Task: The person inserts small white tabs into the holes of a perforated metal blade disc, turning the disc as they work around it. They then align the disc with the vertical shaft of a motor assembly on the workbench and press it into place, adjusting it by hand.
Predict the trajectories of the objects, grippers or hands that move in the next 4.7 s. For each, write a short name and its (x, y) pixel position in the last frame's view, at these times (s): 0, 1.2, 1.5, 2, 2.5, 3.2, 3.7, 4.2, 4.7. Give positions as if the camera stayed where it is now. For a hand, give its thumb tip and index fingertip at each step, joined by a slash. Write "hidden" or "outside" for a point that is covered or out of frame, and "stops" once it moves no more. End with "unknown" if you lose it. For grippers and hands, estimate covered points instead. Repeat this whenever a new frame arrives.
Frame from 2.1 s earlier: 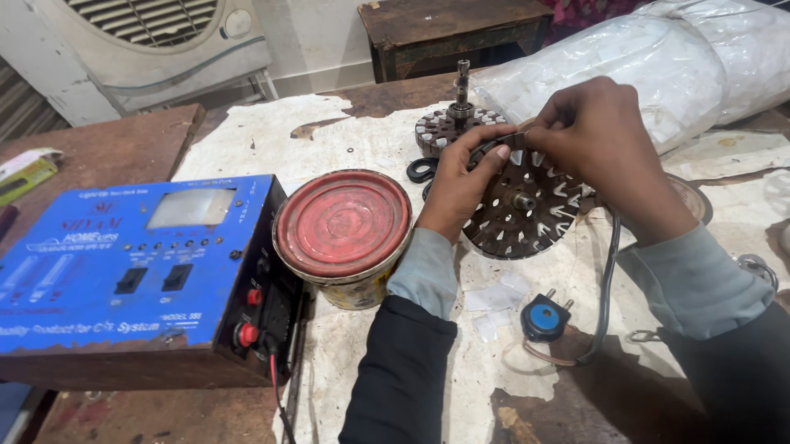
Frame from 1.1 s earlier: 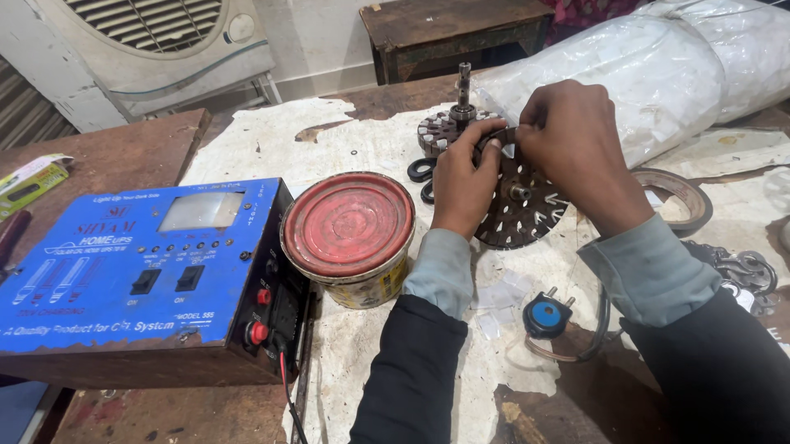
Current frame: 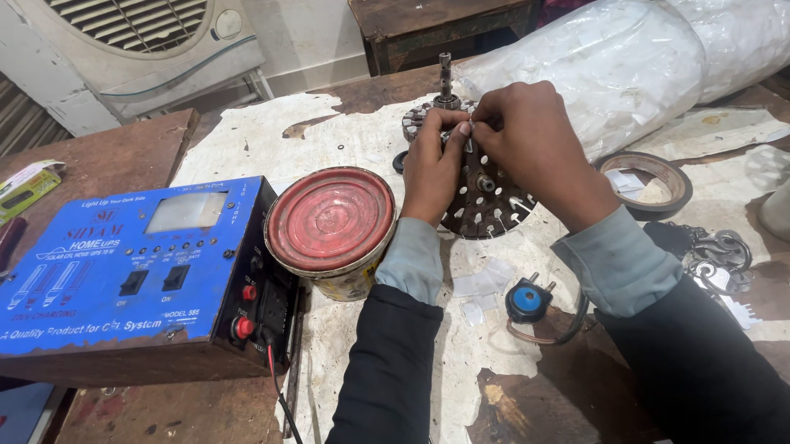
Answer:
perforated dark metal disc: (484, 181) (483, 180) (485, 180) (484, 180) (482, 174) (507, 155) (504, 151) (505, 146) (486, 144)
small white tab: (470, 126) (470, 123) (472, 122) (468, 122) (466, 122) (503, 98) hidden hidden hidden
left hand: (464, 125)/(460, 121) (464, 121)/(468, 117) (465, 117)/(470, 115) (465, 121)/(464, 106) (461, 122)/(460, 115) (500, 99)/(495, 100) (497, 97)/(498, 97) (495, 84)/(494, 83) (448, 100)/(452, 87)
right hand: (472, 124)/(479, 116) (473, 125)/(479, 113) (472, 126)/(476, 111) (474, 122)/(482, 112) (472, 120)/(478, 109) (509, 93)/(515, 86) (503, 92)/(513, 84) (496, 73)/(507, 66) (443, 96)/(452, 86)

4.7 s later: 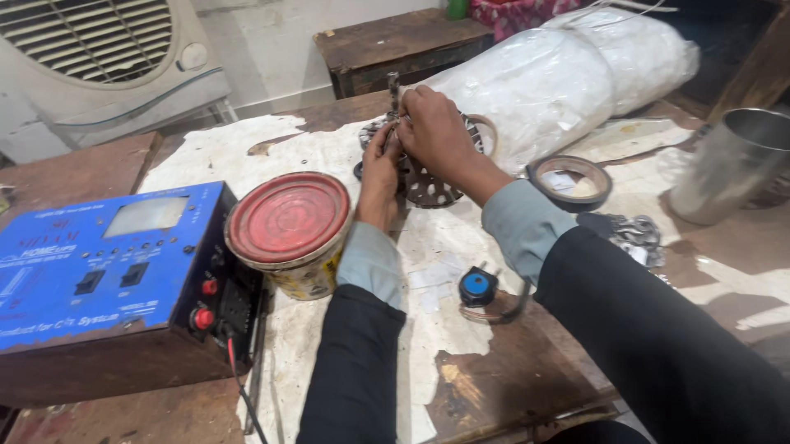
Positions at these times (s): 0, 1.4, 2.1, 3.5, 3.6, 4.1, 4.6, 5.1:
left hand: (400, 119)/(404, 108) (402, 133)/(422, 114) (409, 131)/(424, 114) (414, 130)/(431, 116) stops
right hand: (393, 114)/(401, 105) (421, 118)/(430, 112) (427, 114)/(433, 109) (437, 114)/(435, 111) (432, 112)/(433, 110) (434, 117)/(435, 109) (436, 117)/(441, 115) (428, 113)/(433, 111)

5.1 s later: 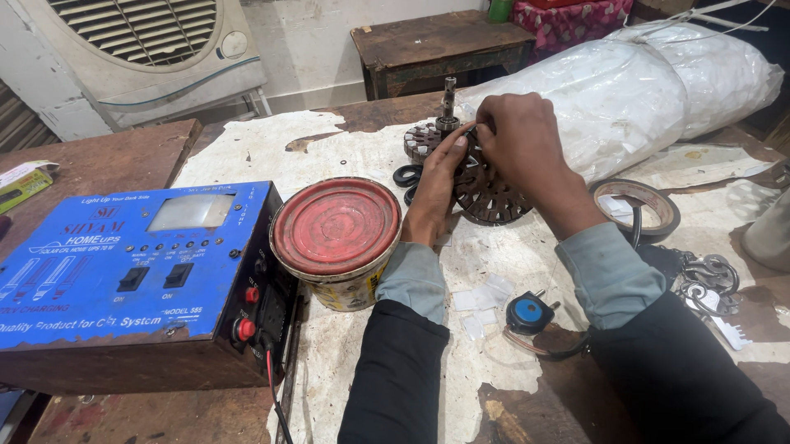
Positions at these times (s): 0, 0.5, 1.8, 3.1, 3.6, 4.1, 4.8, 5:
left hand: (462, 139)/(478, 125) (466, 140)/(466, 132) (449, 132)/(464, 130) (453, 138)/(472, 145) (460, 141)/(476, 148) (477, 150)/(483, 147) stops
right hand: (477, 123)/(483, 121) (507, 124)/(510, 117) (486, 150)/(483, 142) (478, 159)/(480, 147) (479, 155)/(482, 145) (478, 153)/(494, 136) (489, 155)/(491, 113) (485, 155)/(487, 115)

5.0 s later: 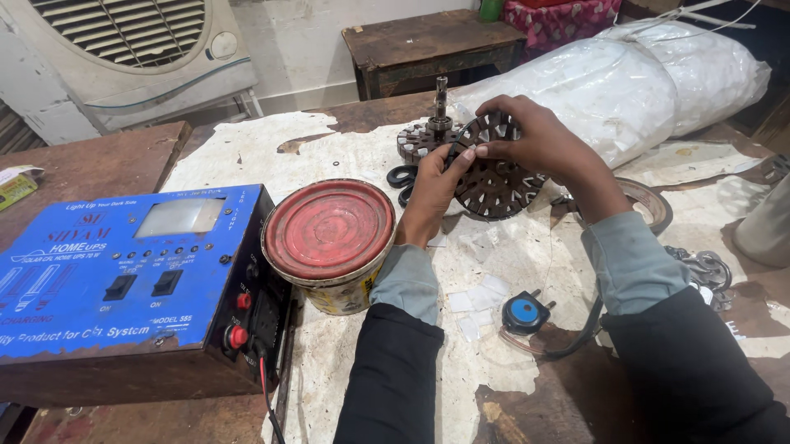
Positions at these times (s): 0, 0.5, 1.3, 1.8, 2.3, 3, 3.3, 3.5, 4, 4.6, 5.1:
left hand: (472, 149)/(480, 151) (461, 144)/(473, 145) (420, 134)/(441, 140) (349, 153)/(369, 150) (361, 153)/(376, 154) (446, 130)/(447, 124) (441, 130)/(433, 120) (436, 132)/(430, 122) (434, 126)/(430, 116) (449, 130)/(454, 132) (430, 130)/(441, 133)
right hand: (477, 154)/(479, 115) (484, 148)/(477, 111) (485, 142)/(483, 100) (441, 243)/(444, 241) (432, 230)/(439, 222) (457, 145)/(456, 144) (450, 154)/(443, 127) (450, 155)/(446, 127) (446, 145)/(447, 131) (455, 139)/(461, 138) (450, 154)/(439, 122)

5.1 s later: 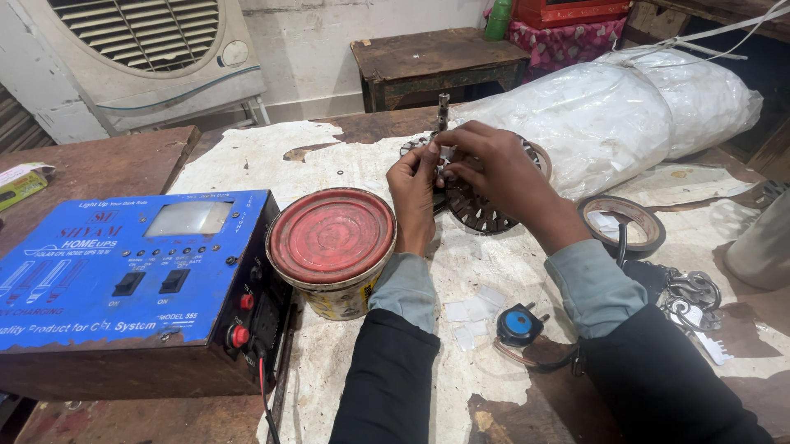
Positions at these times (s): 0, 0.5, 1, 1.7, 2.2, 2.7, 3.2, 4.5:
small white tab: (443, 152) (446, 152) (445, 150) (459, 152) (457, 150) hidden hidden hidden
left hand: (433, 145)/(444, 149) (439, 148)/(446, 146) (440, 143)/(450, 152) (449, 153)/(458, 145) (451, 152)/(461, 145) (450, 152)/(461, 146) (453, 153)/(460, 143) (445, 159)/(454, 158)
right hand: (452, 169)/(442, 138) (458, 172)/(449, 154) (447, 167)/(449, 155) (468, 157)/(466, 148) (464, 152)/(469, 149) (465, 153)/(471, 153) (469, 153)/(468, 150) (477, 165)/(474, 150)

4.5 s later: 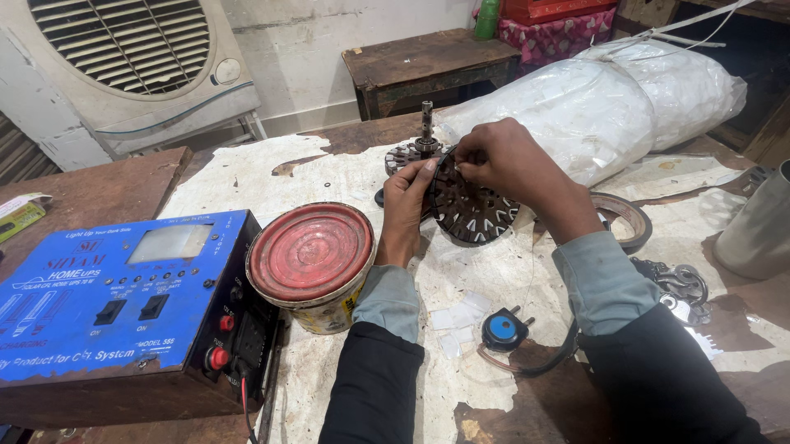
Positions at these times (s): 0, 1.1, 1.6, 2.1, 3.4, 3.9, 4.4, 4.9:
left hand: (432, 164)/(442, 162) (441, 164)/(450, 160) (442, 162)/(449, 159) (440, 163)/(448, 159) (457, 177)/(450, 163) (448, 165)/(449, 153) (428, 149)/(427, 139) (398, 144)/(421, 145)
right hand: (463, 168)/(460, 153) (466, 163)/(466, 152) (463, 163)/(469, 154) (476, 170)/(465, 158) (449, 264)/(459, 255) (456, 322)/(456, 290) (451, 277)/(454, 265) (441, 264)/(454, 252)

